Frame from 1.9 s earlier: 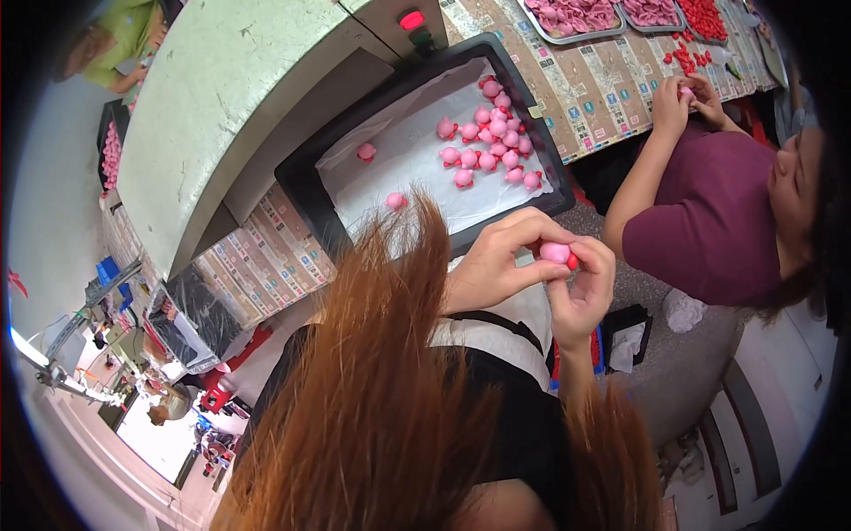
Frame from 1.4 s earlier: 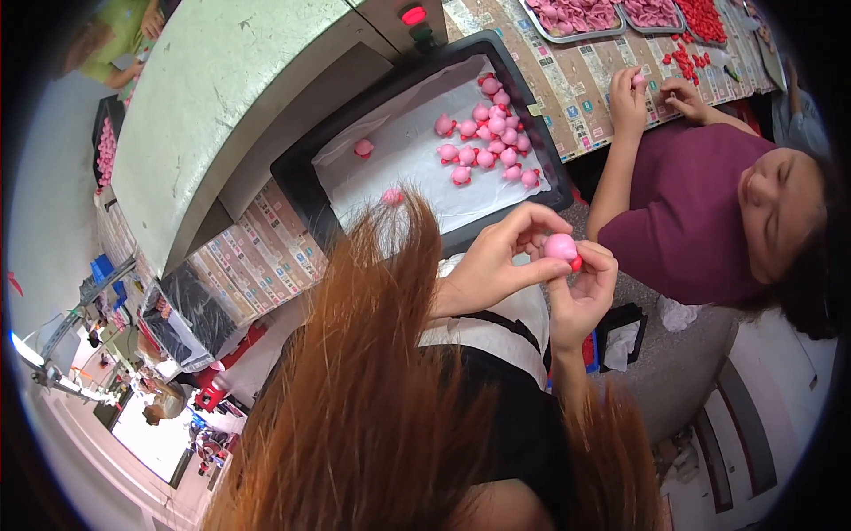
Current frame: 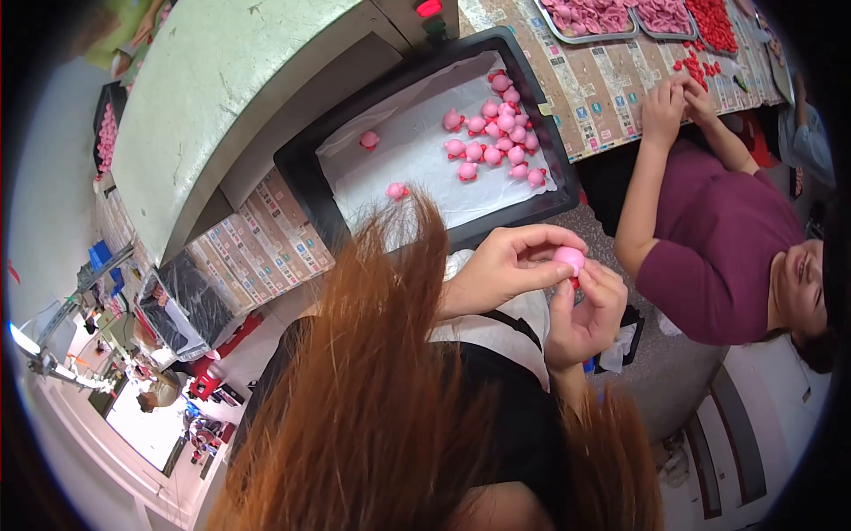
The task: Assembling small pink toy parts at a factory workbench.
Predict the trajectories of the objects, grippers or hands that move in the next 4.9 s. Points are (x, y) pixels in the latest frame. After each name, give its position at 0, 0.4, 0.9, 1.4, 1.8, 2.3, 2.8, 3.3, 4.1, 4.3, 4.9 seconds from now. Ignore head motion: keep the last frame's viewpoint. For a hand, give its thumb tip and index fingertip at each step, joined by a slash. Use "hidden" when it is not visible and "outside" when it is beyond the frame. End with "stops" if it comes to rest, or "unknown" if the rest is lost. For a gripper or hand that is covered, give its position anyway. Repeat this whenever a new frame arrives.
round pink toy figure with red feet: (568, 262) (564, 247) (586, 250) (578, 250) (572, 253) (590, 248) (591, 265) (589, 276) (600, 284) (601, 293) (607, 279)
round pink toy figure with red feet: hidden hidden hidden hidden hidden (557, 193) (570, 223) (574, 232) (571, 248) stops
left hand: (567, 270)/(582, 244) (548, 230)/(558, 226) (506, 153)/(514, 132) (488, 150)/(492, 130) (511, 140)/(503, 118) (545, 194)/(565, 174) (554, 224)/(584, 196) (562, 253)/(588, 211) (565, 263)/(585, 234) (562, 269)/(580, 240) (570, 275)/(591, 233)
right hand: (563, 281)/(581, 270) (551, 256)/(573, 233) (579, 249)/(588, 234) (582, 240)/(583, 237) (583, 240)/(580, 240) (570, 227)/(583, 204) (567, 245)/(587, 230) (568, 253)/(589, 245) (577, 272)/(589, 263) (576, 275)/(587, 269) (579, 265)/(599, 246)

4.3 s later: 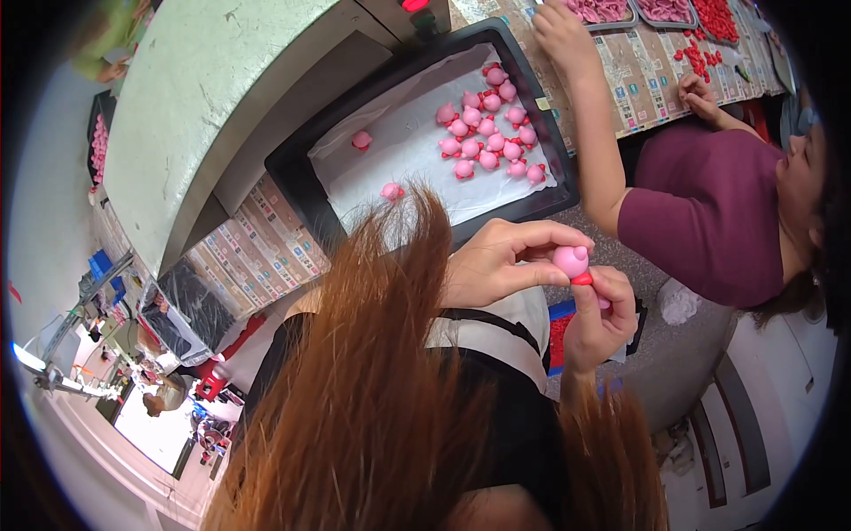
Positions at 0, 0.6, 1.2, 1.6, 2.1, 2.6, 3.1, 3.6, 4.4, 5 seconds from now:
round pink toy figure with red feet: (602, 301) (608, 286) (607, 288) (607, 294) (600, 297) (605, 308) (593, 303) (595, 304) (566, 266) (557, 213)
round pink toy figure with red feet: (572, 262) (569, 256) (566, 254) (567, 264) (559, 263) (558, 270) (558, 262) (558, 272) (505, 205) (488, 189)
left hand: (562, 278)/(580, 246) (570, 284)/(592, 239) (573, 272)/(586, 252) (579, 285)/(592, 246) (570, 288)/(584, 256) (557, 265)/(584, 260) (564, 288)/(582, 243) (563, 297)/(580, 261) (510, 218)/(514, 185) (495, 192)/(496, 176)
right hand: (576, 282)/(588, 277) (580, 272)/(600, 252) (586, 270)/(595, 251) (588, 276)/(599, 252) (580, 277)/(589, 258) (591, 290)/(596, 268) (589, 285)/(592, 266) (592, 284)/(595, 264) (557, 249)/(557, 232) (549, 197)/(543, 186)

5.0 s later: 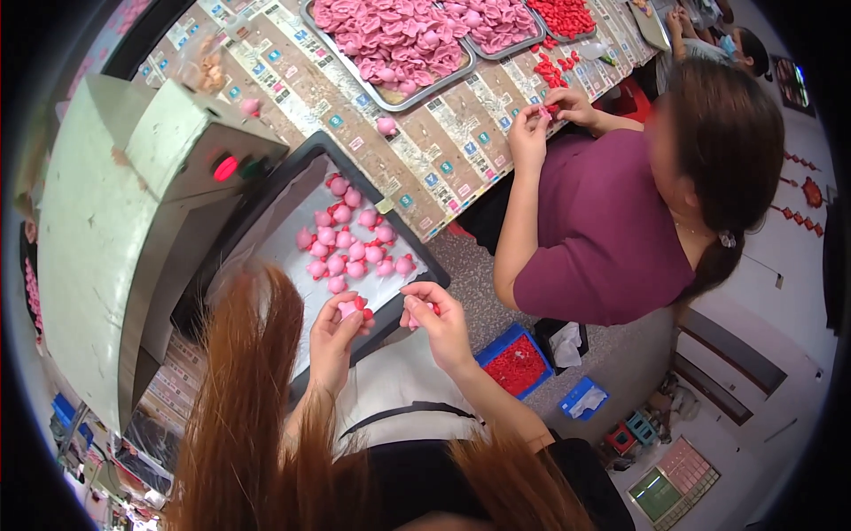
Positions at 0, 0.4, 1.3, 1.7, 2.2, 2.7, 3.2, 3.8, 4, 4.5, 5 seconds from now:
round pink toy figure with red feet: (423, 313) (433, 288) (442, 276) (442, 273) stops
round pink toy figure with red feet: (354, 312) (368, 305) stops
left hand: (359, 314)/(358, 296) (368, 303)/(363, 289) (380, 308)/(365, 296) stops
right hand: (410, 302)/(403, 292) (424, 277)/(415, 273) (429, 267)/(419, 263) (429, 264)/(421, 262) (429, 264)/(419, 260) stops

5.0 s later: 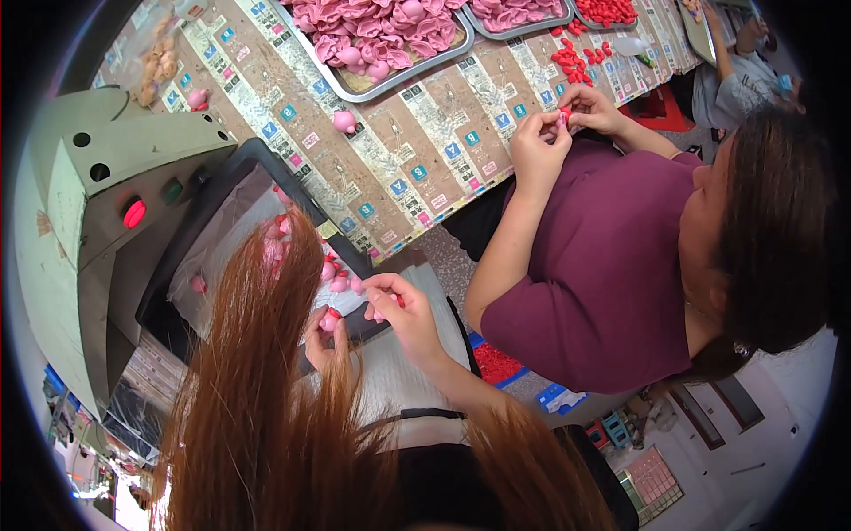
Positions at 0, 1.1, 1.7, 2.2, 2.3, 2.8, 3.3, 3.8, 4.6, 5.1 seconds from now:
pink plastic half shell: hidden hidden hidden hidden hidden hidden (378, 38) (353, 85) (338, 164) (341, 172)
red plastic toy feet piece: hidden hidden hidden hidden hidden hidden hidden (448, 60) (376, 154) (378, 167)
right hand: (374, 294)/(365, 286) (374, 292)/(365, 285) (300, 322)/(291, 303) (296, 304)/(294, 277) (303, 314)/(300, 286) (550, 40)/(564, 39) (567, 32)/(575, 26) (470, 50)/(457, 45) (394, 164)/(400, 142) (397, 186)/(399, 164)

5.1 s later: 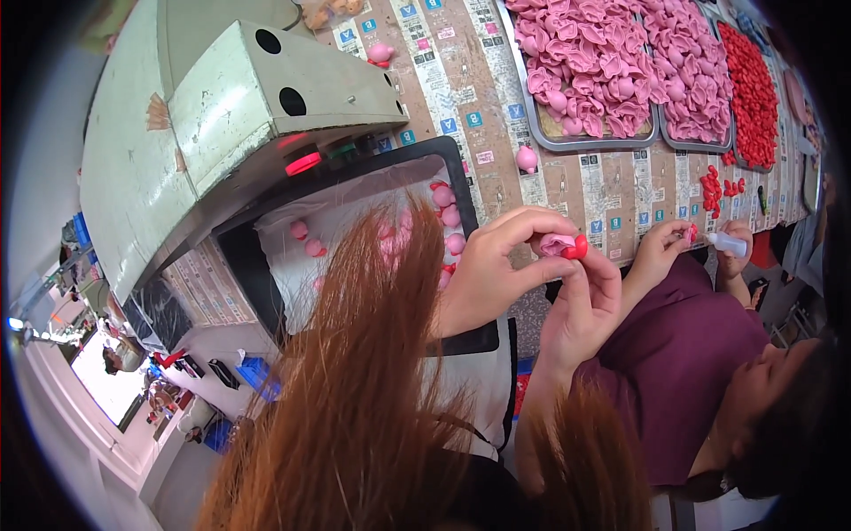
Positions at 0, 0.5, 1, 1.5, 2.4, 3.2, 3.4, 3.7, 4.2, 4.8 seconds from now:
pink plastic half shell: (555, 244) (564, 267) (599, 269) (617, 281) (619, 205) stops
red plastic toy feet piece: (574, 247) (586, 266) (599, 286) (609, 295) (625, 204) stops
pink plastic half shell: hidden hidden hidden hidden hidden (628, 100) (631, 157) (613, 164) (608, 186) (627, 211)
red plastic toy feet piece: hidden hidden hidden hidden hidden hidden hidden (690, 178) (637, 218) (635, 220)
left hand: (562, 266)/(565, 230) (571, 279)/(577, 253) (581, 286)/(600, 255) (592, 294)/(618, 269) (610, 161)/(606, 137) (642, 104)/(636, 98) (636, 163)/(638, 149) (617, 163)/(622, 154) (616, 186)/(625, 181) (627, 212)/(630, 206)
right hand: (577, 267)/(586, 250) (579, 282)/(589, 263) (590, 296)/(639, 300) (599, 305)/(649, 317) (625, 212)/(627, 206) (700, 174)/(709, 179) (701, 177)/(705, 178) (687, 175)/(691, 169) (644, 226)/(646, 208) (640, 227)/(640, 217)

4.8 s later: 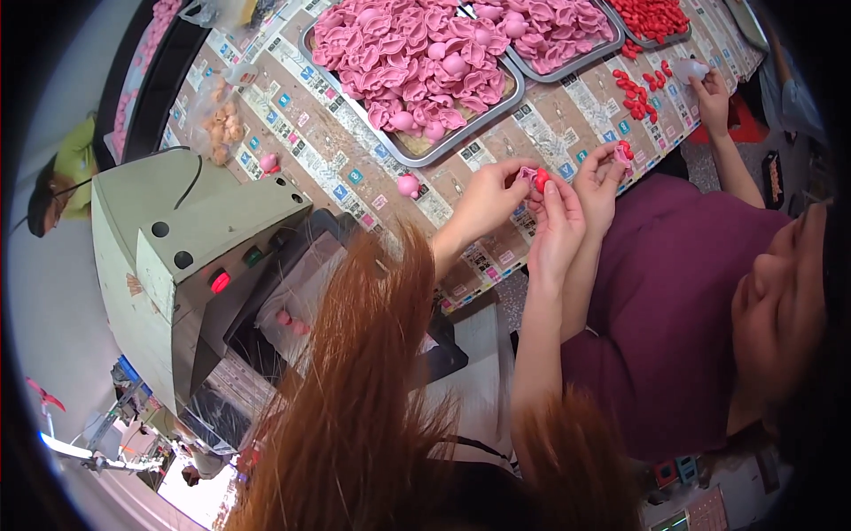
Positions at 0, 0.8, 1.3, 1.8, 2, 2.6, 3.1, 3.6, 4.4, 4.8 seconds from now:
pink plastic half shell: (527, 175) (510, 174) (518, 188) (513, 201) (519, 204) (525, 204) (504, 205) (472, 222) (473, 197) (468, 197)
red plastic toy feet piece: (541, 179) (524, 175) (532, 188) (528, 208) (522, 214) (526, 217) (524, 212) (491, 219) (483, 193) (477, 192)
left hand: (524, 177)/(530, 168) (529, 181)/(530, 174) (531, 195)/(528, 181) (519, 209)/(524, 183) (512, 214)/(520, 192) (523, 217)/(532, 192) (515, 222)/(515, 196) (484, 228)/(478, 215) (486, 204)/(476, 191) (457, 134)/(450, 125)
right hand: (548, 184)/(546, 173) (546, 184)/(539, 178) (553, 195)/(544, 187) (546, 206)/(542, 194) (540, 216)/(546, 202) (543, 225)/(554, 212) (537, 220)/(540, 209) (506, 225)/(499, 211) (517, 191)/(520, 180) (555, 91)/(565, 85)

